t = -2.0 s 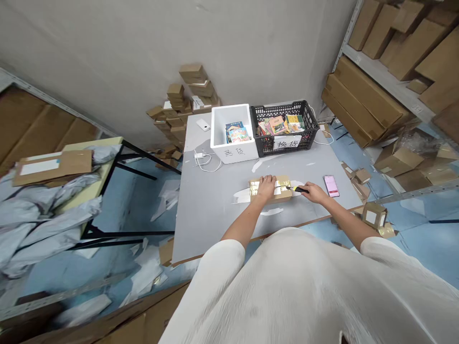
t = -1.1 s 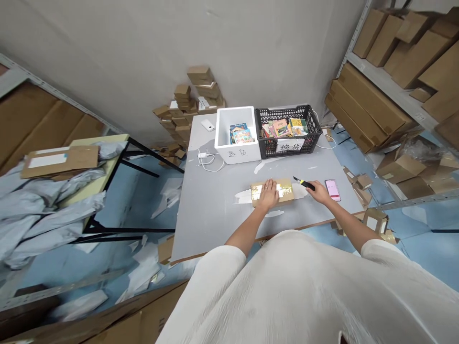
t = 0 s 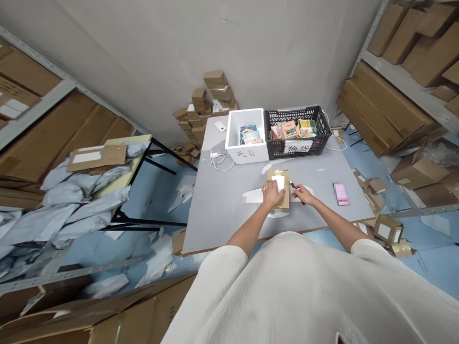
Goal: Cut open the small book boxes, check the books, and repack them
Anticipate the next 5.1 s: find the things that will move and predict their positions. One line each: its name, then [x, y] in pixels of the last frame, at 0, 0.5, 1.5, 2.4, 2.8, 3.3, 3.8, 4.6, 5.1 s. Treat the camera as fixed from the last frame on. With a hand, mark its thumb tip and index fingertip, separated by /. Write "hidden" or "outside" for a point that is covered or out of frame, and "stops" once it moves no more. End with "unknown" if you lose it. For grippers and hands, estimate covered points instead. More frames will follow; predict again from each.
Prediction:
small cardboard box: [278, 189] [279, 190] [267, 194] [267, 196] [268, 194] [268, 194] [268, 194] [269, 194] [279, 194]
left hand: [283, 189]/[278, 180] [290, 199]/[284, 182] [279, 206]/[281, 194] [281, 199]/[281, 186] [276, 192]/[278, 183] [276, 192]/[278, 182] [277, 191]/[278, 183] [263, 206]/[252, 189] [268, 193]/[259, 183]
right hand: [292, 189]/[295, 190] [296, 182]/[298, 183] [297, 194]/[298, 194] [298, 196]/[303, 198] [300, 197]/[296, 193] [300, 198]/[296, 192] [299, 196]/[297, 189] [290, 194]/[289, 191] [301, 190]/[302, 189]

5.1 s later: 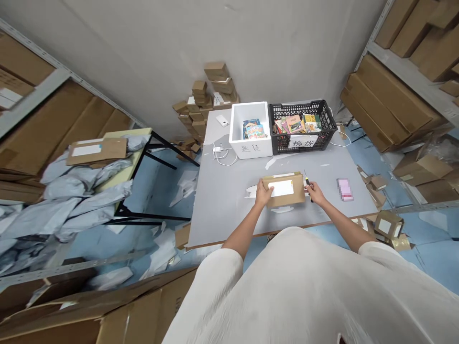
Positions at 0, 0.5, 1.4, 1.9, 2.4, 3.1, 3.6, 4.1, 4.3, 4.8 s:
black and yellow utility knife: [309, 188] [304, 185] [293, 178] [282, 178] [281, 177] [297, 174] [317, 174] [316, 178] [316, 183] [313, 178]
left hand: [273, 187]/[263, 178] [271, 194]/[265, 186] [272, 197]/[274, 185] [273, 197]/[275, 183] [272, 197]/[275, 183] [274, 192]/[273, 181] [272, 191]/[272, 181] [289, 191]/[288, 180] stops

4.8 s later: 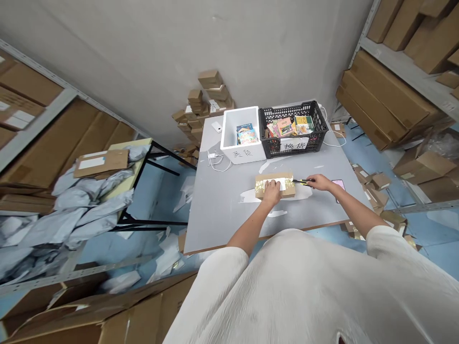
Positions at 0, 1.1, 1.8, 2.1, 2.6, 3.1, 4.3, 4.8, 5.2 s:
small cardboard box: [275, 185] [275, 186] [275, 185] [275, 186] [274, 188] [275, 188] [271, 186] [265, 191] [265, 192]
black and yellow utility knife: [305, 182] [311, 186] [304, 187] [302, 186] [308, 179] [283, 179] [296, 193] [296, 189] [291, 189]
left hand: [281, 196]/[280, 185] [276, 185]/[279, 182] [278, 183]/[279, 173] [278, 184]/[279, 174] [279, 187]/[278, 177] [267, 200]/[265, 193] [274, 198]/[277, 183] [279, 201]/[281, 189] [278, 203]/[280, 192]
right hand: [306, 183]/[306, 184] [311, 187]/[311, 189] [304, 190]/[301, 184] [302, 189]/[300, 183] [309, 182]/[309, 176] [284, 182]/[283, 178] [291, 187]/[295, 190] [296, 190]/[297, 192] [294, 190]/[293, 192]

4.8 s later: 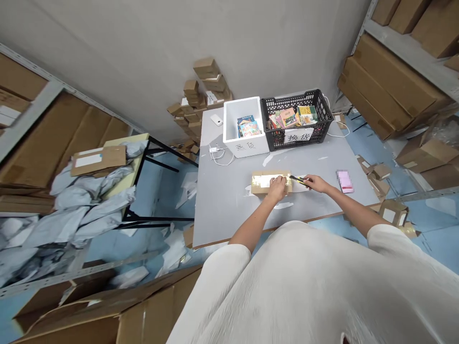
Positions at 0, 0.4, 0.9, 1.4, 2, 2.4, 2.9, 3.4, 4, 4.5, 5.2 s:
black and yellow utility knife: [302, 181] [297, 181] [305, 185] [304, 185] [302, 188] [301, 188] [310, 180] [314, 183] [317, 182] [314, 179] [319, 186]
left hand: [285, 193]/[287, 181] [284, 195]/[286, 184] [287, 192]/[286, 179] [279, 178]/[281, 170] [283, 183]/[285, 173] [283, 183]/[285, 172] [284, 184]/[285, 174] [277, 186]/[278, 177] [270, 192]/[270, 184] [270, 192]/[270, 184] unknown
right hand: [302, 181]/[303, 183] [300, 181]/[299, 183] [303, 184]/[305, 187] [304, 188]/[302, 184] [301, 191]/[299, 187] [301, 191]/[299, 187] [310, 184]/[310, 179] [313, 188]/[314, 185] [316, 187]/[319, 184] [308, 181]/[308, 178] [291, 179]/[292, 172]

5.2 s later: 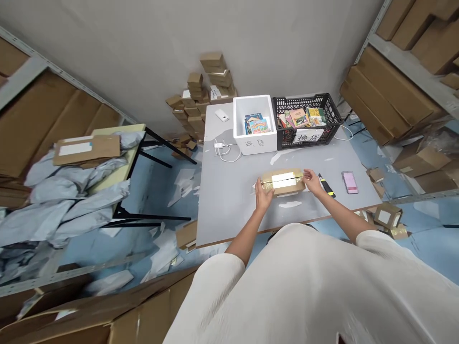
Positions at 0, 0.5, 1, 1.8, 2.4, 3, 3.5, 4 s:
right hand: [302, 177]/[302, 170] [298, 174]/[297, 167] [292, 171]/[290, 170] [291, 183]/[290, 168] [312, 178]/[311, 168] [305, 175]/[299, 172] [280, 187]/[274, 186] [279, 191]/[274, 191]

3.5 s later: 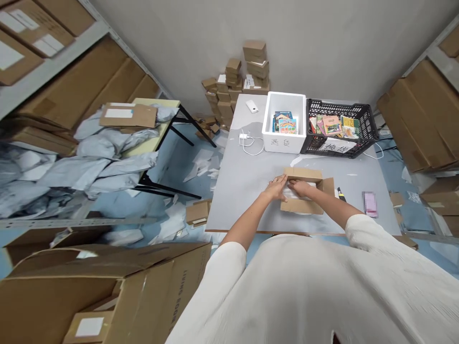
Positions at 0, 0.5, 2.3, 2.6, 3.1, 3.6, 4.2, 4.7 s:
small cardboard box: [303, 191] [304, 192] [301, 191] [300, 191] [297, 191] [300, 191] [297, 186] [287, 168]
white foam-wrapped book packet: [294, 192] [297, 193] [344, 160] [339, 172] [333, 184] stops
left hand: [289, 203]/[288, 175] [287, 204]/[288, 176] [285, 201]/[289, 174] [284, 201]/[287, 174] [280, 201]/[284, 175] [283, 200]/[286, 177] [294, 198]/[294, 203] [283, 184]/[286, 185]
right hand: [295, 192]/[289, 189] [293, 196]/[288, 194] [348, 158]/[348, 159] unknown

